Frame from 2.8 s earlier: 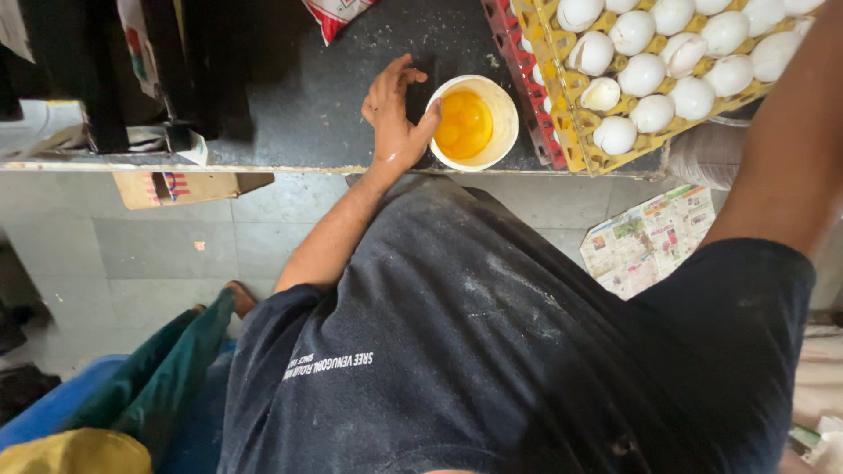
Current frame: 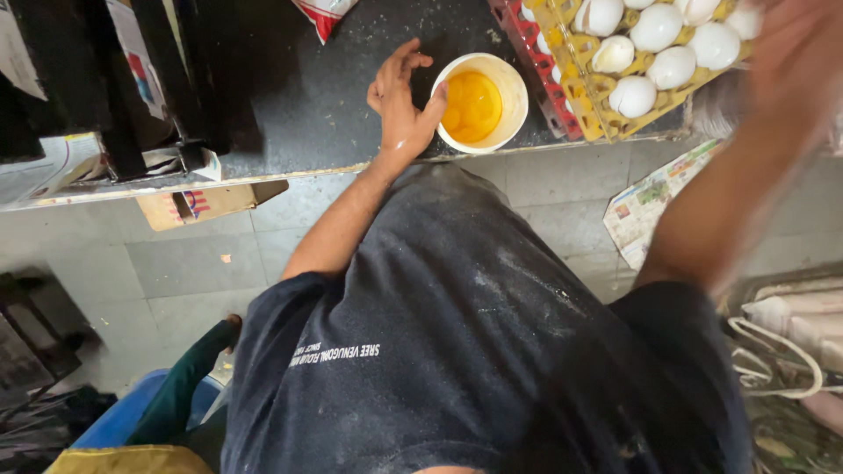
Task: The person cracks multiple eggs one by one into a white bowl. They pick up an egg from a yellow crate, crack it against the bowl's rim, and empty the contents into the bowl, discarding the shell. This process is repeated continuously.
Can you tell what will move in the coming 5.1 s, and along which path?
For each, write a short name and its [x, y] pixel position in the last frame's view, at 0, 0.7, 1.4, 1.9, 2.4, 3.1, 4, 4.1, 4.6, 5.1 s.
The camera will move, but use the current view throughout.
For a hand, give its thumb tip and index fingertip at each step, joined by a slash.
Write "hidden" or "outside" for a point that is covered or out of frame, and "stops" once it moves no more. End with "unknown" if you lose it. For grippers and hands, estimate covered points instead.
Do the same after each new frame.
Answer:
white egg: hidden [516, 117] [600, 43] hidden hidden hidden hidden hidden hidden hidden
white egg: hidden hidden hidden hidden hidden [518, 125] [507, 83] [512, 81] hidden hidden
left hand: [442, 92]/[418, 52] [447, 92]/[430, 62] [446, 90]/[430, 58] [441, 86]/[409, 39] [441, 88]/[404, 37] [445, 90]/[411, 39] [447, 86]/[412, 36] [446, 86]/[413, 35] [442, 85]/[404, 39] [441, 86]/[415, 47]

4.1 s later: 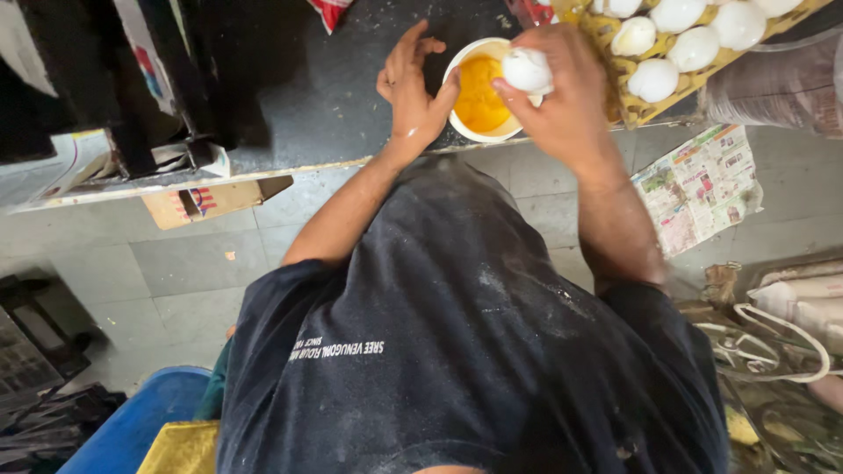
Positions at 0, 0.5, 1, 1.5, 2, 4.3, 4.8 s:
white egg: hidden hidden hidden [537, 134] [530, 88] hidden hidden
left hand: [456, 76]/[421, 23] [451, 75]/[412, 27] [451, 75]/[423, 36] [458, 74]/[424, 25] [459, 73]/[425, 25] [454, 70]/[430, 33] [453, 73]/[430, 39]

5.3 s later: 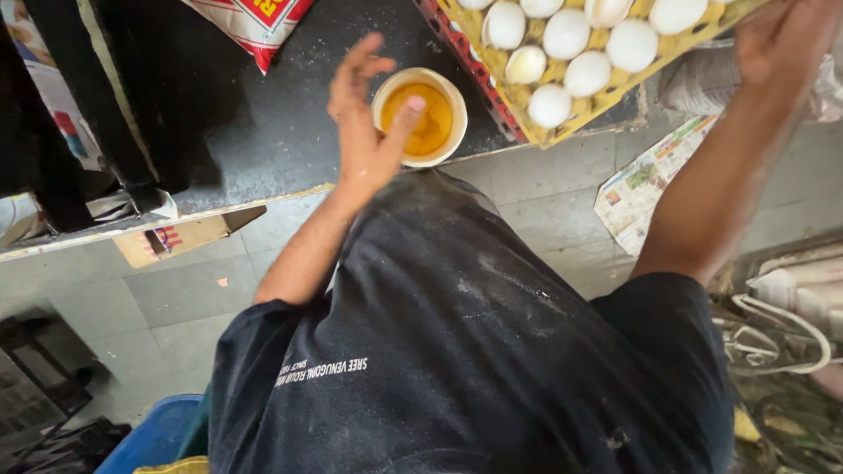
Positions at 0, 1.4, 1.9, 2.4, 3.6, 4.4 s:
white egg: hidden [521, 101] [521, 101] [548, 84] [428, 91] [551, 76]
right hand: outside [541, 41]/[543, 9] [539, 87]/[554, 68] [535, 97]/[563, 75] [408, 99]/[424, 68] [580, 93]/[585, 48]

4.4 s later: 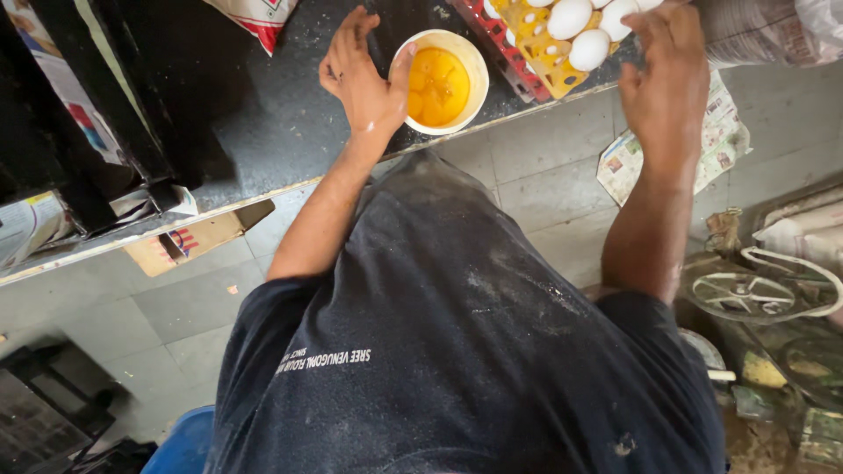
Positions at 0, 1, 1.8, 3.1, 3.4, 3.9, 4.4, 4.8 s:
white egg: [619, 18] [484, 113] [464, 84] [465, 74] [492, 63] [614, 30] stops
white egg: [642, 0] [642, 0] [642, 0] [642, 0] [642, 0] [645, 2] [510, 106] [468, 101]
right hand: [619, 73]/[628, 25] [461, 123]/[474, 88] [434, 95]/[451, 60] [433, 91]/[456, 51] [471, 75]/[497, 24] [655, 33]/outside [490, 113]/[507, 79] [447, 114]/[462, 71]

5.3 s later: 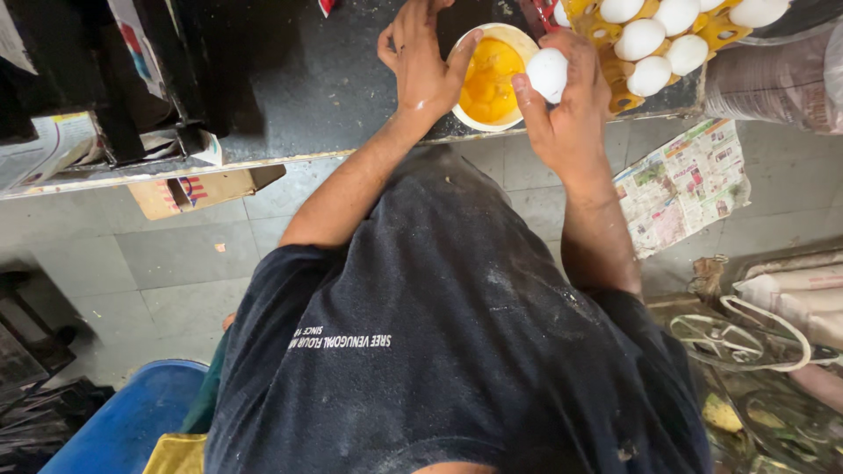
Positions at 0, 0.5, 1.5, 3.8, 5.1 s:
white egg: [547, 74] [782, 40] [743, 27] stops
white egg: [760, 9] [744, 31] [716, 69] [781, 4] [781, 4]
left hand: [476, 36]/outside [480, 34]/outside [480, 31]/outside [488, 36]/[452, 3] [483, 31]/[445, 0]
right hand: [515, 77]/[544, 41] [758, 53]/[795, 29] [685, 70]/[719, 46] unknown

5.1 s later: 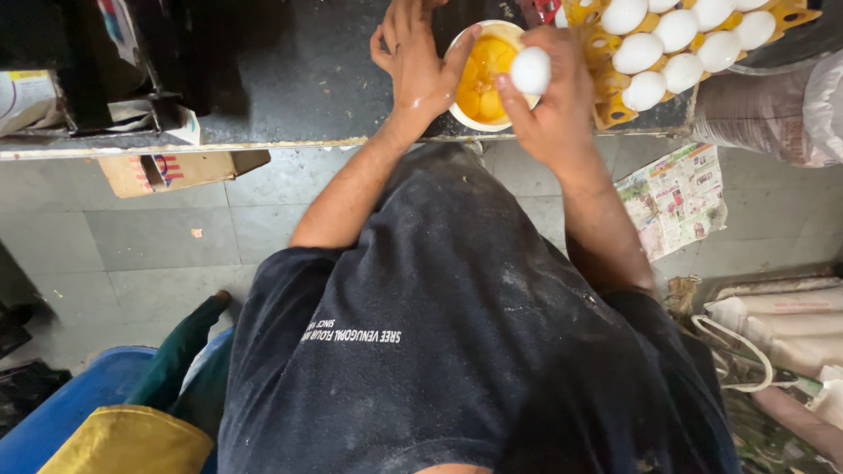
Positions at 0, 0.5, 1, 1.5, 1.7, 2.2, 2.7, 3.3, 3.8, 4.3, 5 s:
white egg: [529, 70] [619, 51] [712, 32] [807, 13] stops
white egg: hidden hidden hidden [547, 104] [539, 107] [533, 83] [529, 70] [551, 68] hidden hidden hidden

